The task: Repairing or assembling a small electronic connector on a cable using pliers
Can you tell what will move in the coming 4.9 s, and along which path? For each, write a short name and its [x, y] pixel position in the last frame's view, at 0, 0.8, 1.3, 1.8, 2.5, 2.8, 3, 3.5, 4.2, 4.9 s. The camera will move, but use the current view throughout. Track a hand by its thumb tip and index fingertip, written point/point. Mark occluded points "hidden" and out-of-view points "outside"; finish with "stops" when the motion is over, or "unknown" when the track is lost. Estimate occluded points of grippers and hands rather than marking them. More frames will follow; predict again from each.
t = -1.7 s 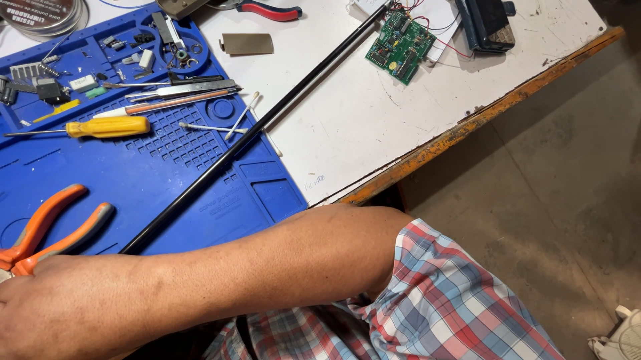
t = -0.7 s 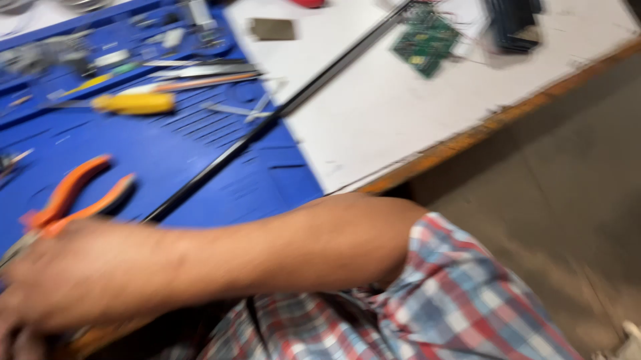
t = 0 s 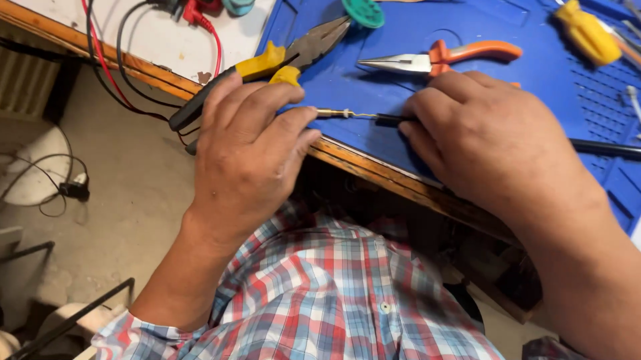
brass connector tip with white band: [324, 113] [325, 105] [297, 106] stops
long black rod: [596, 148] [412, 144] [619, 148] [577, 148] stops
left hand: [318, 124]/[307, 112] [328, 107]/[317, 107] [263, 200]/[259, 192] [236, 210]/[224, 224] [236, 231]/[229, 239] [218, 207]/[205, 231] [227, 198]/[210, 226] [223, 220]/[204, 255] [271, 216]/[253, 222] [276, 245]/[272, 230]
right hand: [410, 123]/[424, 115] [410, 117]/[411, 111] [417, 110]/[417, 103] unknown

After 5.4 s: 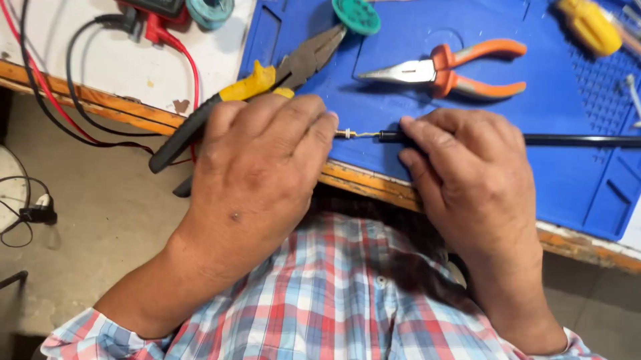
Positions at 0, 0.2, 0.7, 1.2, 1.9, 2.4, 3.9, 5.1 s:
brass connector tip with white band: [340, 134] [333, 125] [346, 145] [338, 151] [348, 156] [354, 156] [344, 153] [391, 101]
long black rod: [586, 141] [589, 130] [581, 133] [545, 140] [524, 147] [519, 150] [516, 145] [503, 133]
left hand: [313, 122]/[326, 111] [302, 107]/[308, 109] [327, 133]/[319, 148] [327, 167]/[327, 151] [336, 168]/[332, 147] [338, 162]/[336, 149] [348, 160]/[322, 171] [403, 107]/[412, 134]
right hand: [407, 145]/[410, 117] [423, 124]/[420, 113] [393, 145]/[399, 119] [356, 155]/[358, 135] [369, 158]/[370, 149] [372, 163]/[374, 150] [360, 158]/[356, 150] [386, 144]/[358, 153]

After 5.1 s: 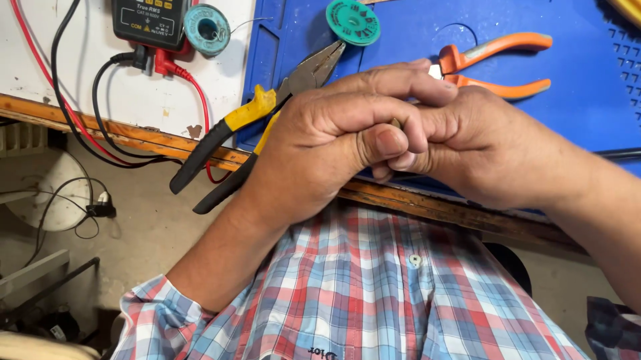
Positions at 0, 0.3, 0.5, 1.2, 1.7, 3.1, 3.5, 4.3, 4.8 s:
brass connector tip with white band: [398, 124] [381, 125] [372, 134] [349, 159] [346, 159] [335, 164] [339, 166] stops
left hand: [407, 135]/[422, 153] [395, 131]/[411, 130] [390, 112]/[406, 110] [341, 162]/[333, 156] [331, 168]/[328, 154] [317, 173]/[317, 157] [324, 175]/[321, 162] [331, 175]/[327, 160] [335, 167]/[325, 175]
right hand: [398, 159]/[373, 165] [376, 148]/[360, 144] [374, 126]/[385, 147] [353, 154]/[362, 141] [355, 151]/[361, 134] [347, 161]/[353, 141] [352, 160]/[357, 145] [347, 163]/[343, 146] [343, 156]/[354, 150]

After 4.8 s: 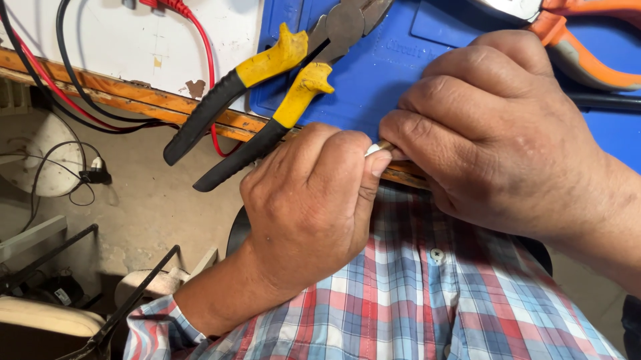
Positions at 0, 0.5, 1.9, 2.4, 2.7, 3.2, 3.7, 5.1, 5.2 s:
brass connector tip with white band: [381, 147] [379, 149] [363, 138] [366, 140] [369, 141] [368, 138] [386, 132] [387, 123] [386, 121]
yellow and black combination pliers: [295, 70] [295, 70] [295, 70] [295, 70] [295, 70] [295, 70] [295, 70] [307, 208] [305, 202]
left hand: [377, 148]/[358, 156] [367, 159]/[361, 152] [335, 159]/[343, 128] [340, 161]/[346, 130] [342, 165]/[351, 131] [337, 161]/[343, 128] [340, 148]/[289, 112] [297, 255]/[309, 245] [299, 250]/[306, 242]
right hand: [383, 133]/[393, 126] [381, 133]/[392, 129] [397, 116]/[399, 102] [398, 115]/[400, 104] [402, 115]/[398, 105] [405, 115]/[398, 107] [393, 136]/[386, 113] [399, 132]/[397, 113] [400, 131]/[397, 115]

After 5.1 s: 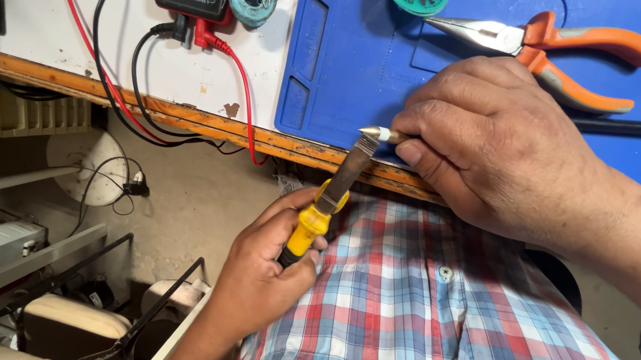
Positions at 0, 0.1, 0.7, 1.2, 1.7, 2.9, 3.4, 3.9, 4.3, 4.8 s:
brass connector tip with white band: [389, 135] [388, 133] [389, 130] [387, 127] [388, 129] [390, 138] [388, 139] [383, 147] [372, 139] [372, 126]
yellow and black combination pliers: [319, 212] [317, 207] [316, 205] [307, 203] [313, 202] [322, 198] [320, 198] [321, 202] [316, 199] [329, 204]
left hand: [309, 256]/[320, 247] [311, 252]/[318, 244] [306, 251]/[299, 231] [302, 248]/[293, 233] [305, 246]/[296, 224] [309, 243]/[302, 220] [314, 238]/[294, 192] [318, 232]/[308, 175] [311, 222]/[297, 168] [338, 237]/[310, 189]
right hand: [398, 142]/[398, 127] [399, 142]/[398, 128] [401, 141]/[399, 131] [401, 137]/[398, 129] [400, 138]/[401, 133] [403, 152]/[406, 144] [401, 151]/[405, 141] [396, 156]/[364, 149] [383, 154]/[388, 162] [388, 129]/[395, 142]

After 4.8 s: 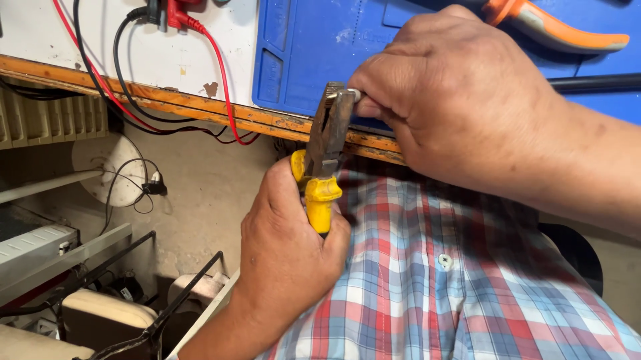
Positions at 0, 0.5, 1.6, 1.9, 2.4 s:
left hand: [332, 214]/[301, 167] [336, 214]/[310, 164] [341, 213]/[317, 175] [335, 208]/[308, 164] [341, 209]/[324, 169]
right hand: [370, 97]/[378, 109] [357, 103]/[360, 128] [351, 93]/[402, 95] [352, 112]/[378, 106] [348, 97]/[400, 97]

